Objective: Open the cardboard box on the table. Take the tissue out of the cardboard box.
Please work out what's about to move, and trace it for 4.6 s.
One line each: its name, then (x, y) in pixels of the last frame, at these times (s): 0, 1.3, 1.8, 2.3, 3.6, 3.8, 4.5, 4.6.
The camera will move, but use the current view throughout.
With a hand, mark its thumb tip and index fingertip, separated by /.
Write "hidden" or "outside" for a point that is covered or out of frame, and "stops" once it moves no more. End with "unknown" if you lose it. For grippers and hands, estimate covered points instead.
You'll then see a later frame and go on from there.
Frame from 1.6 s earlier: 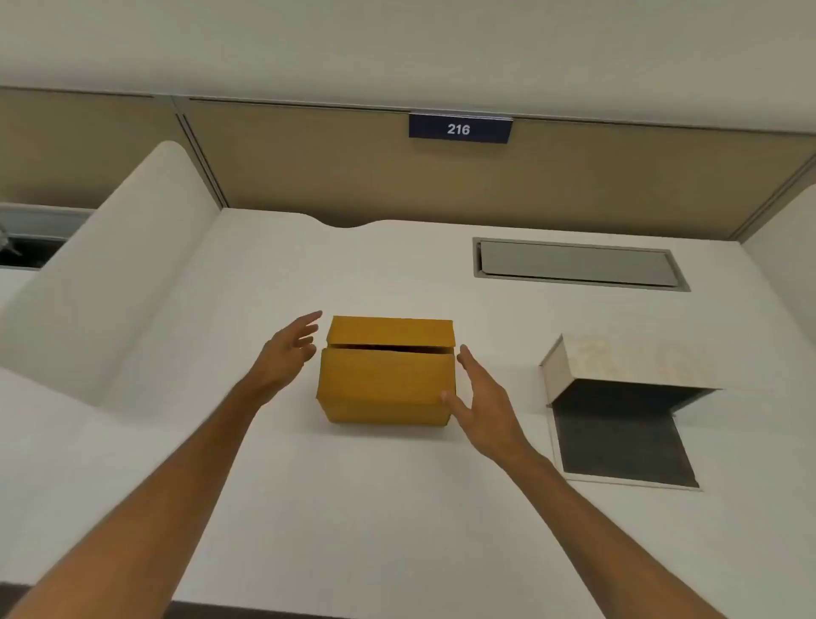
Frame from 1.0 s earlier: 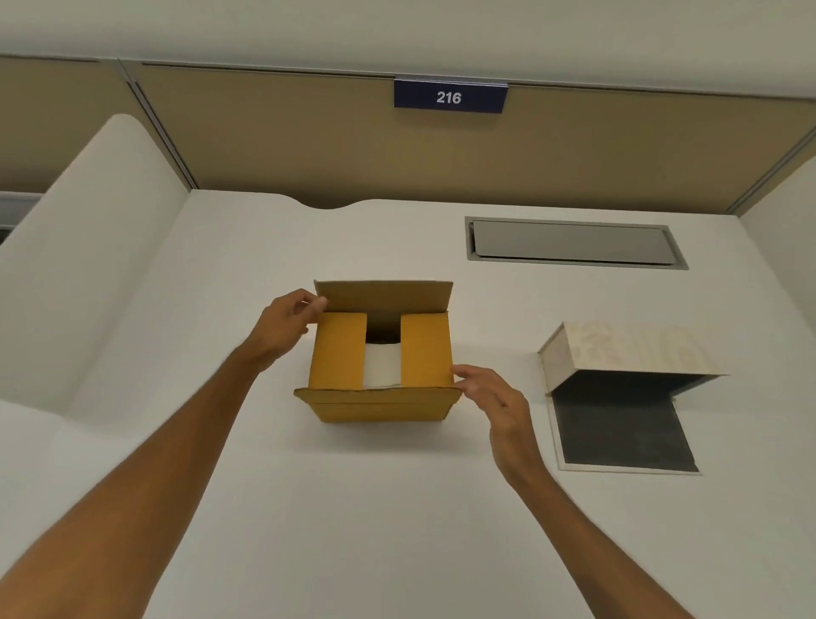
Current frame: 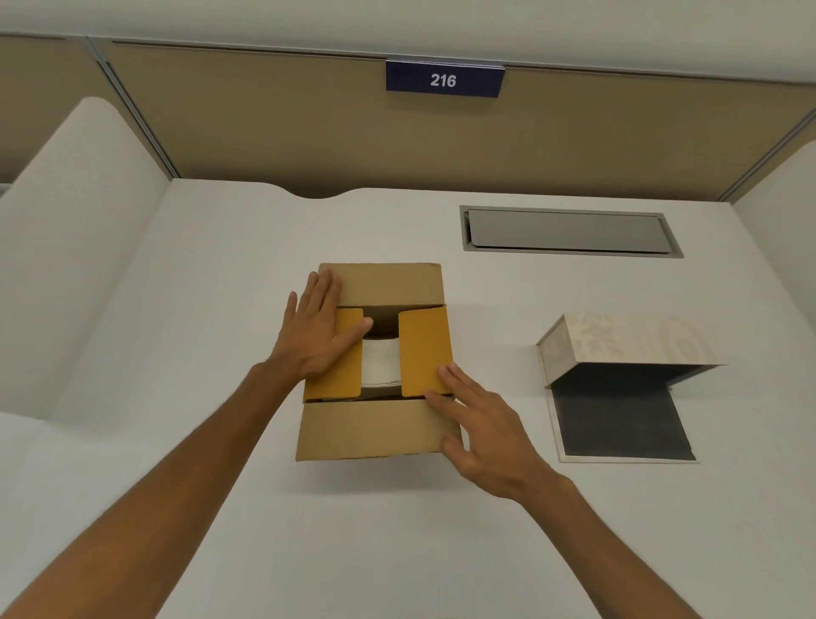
stack of white tissues: (381, 362) (381, 362) (381, 362) (375, 364) (379, 371) (379, 362) (384, 333) (388, 334)
left hand: (366, 320)/(333, 273) (346, 376)/(307, 325) (363, 399)/(305, 329) (363, 396)/(304, 328) (366, 401)/(307, 326) (367, 400)/(307, 325) (354, 364)/(314, 276) (349, 368)/(326, 293)
right hand: (438, 430)/(426, 382) (447, 379)/(451, 354) (400, 351)/(399, 324) (367, 385)/(378, 354) (364, 383)/(368, 346) (361, 375)/(364, 335) (359, 350)/(354, 305) (361, 351)/(353, 307)

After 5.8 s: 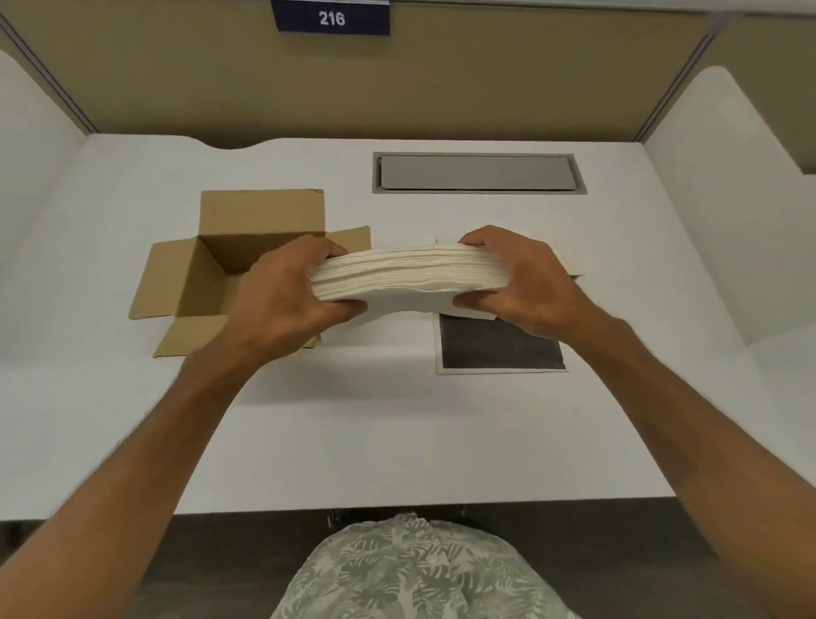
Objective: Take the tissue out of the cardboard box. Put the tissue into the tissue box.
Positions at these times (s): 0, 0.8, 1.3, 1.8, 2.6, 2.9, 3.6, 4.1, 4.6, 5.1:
stack of white tissues: (408, 277) (560, 393) (551, 398) (570, 381) (554, 324) (548, 321) stops
left hand: (363, 304)/(350, 264) (480, 409)/(468, 369) (470, 419)/(462, 375) (471, 377)/(451, 353) (465, 311)/(456, 325) (465, 311)/(456, 323) (465, 309)/(444, 313) (464, 311)/(446, 323) (467, 316)/(445, 319) (468, 316)/(442, 317)
right hand: (458, 302)/(462, 248) (556, 413)/(554, 369) (554, 420)/(556, 375) (577, 386)/(579, 358) (556, 316)/(557, 314) (551, 318)/(552, 319) (553, 317)/(556, 315) (553, 317)/(559, 329) (545, 324)/(555, 318) (546, 324)/(554, 315)

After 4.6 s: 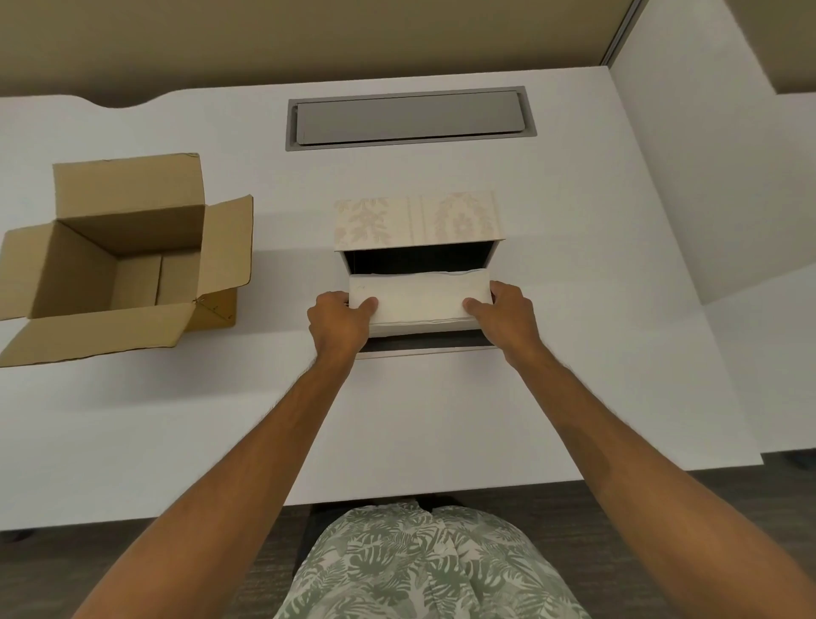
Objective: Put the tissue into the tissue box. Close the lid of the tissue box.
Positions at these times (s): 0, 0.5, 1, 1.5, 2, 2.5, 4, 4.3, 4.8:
cream patterned tissue box: (418, 257) (418, 257) (418, 257) (418, 255) (421, 270) (420, 287) (422, 288) (422, 283) (420, 279)
left hand: (373, 295)/(354, 298) (373, 296)/(351, 296) (412, 310)/(380, 274) (444, 354)/(431, 300) (445, 359)/(432, 302) (384, 347)/(377, 344) (374, 309)/(357, 291) (376, 302)/(337, 260) (391, 316)/(373, 268)
right hand: (466, 297)/(484, 288) (465, 298)/(481, 286) (507, 253)/(519, 240) (464, 225)/(473, 190) (468, 268)/(476, 223) (472, 301)/(475, 244) (465, 309)/(504, 262) (465, 302)/(503, 256) (460, 308)/(469, 268)

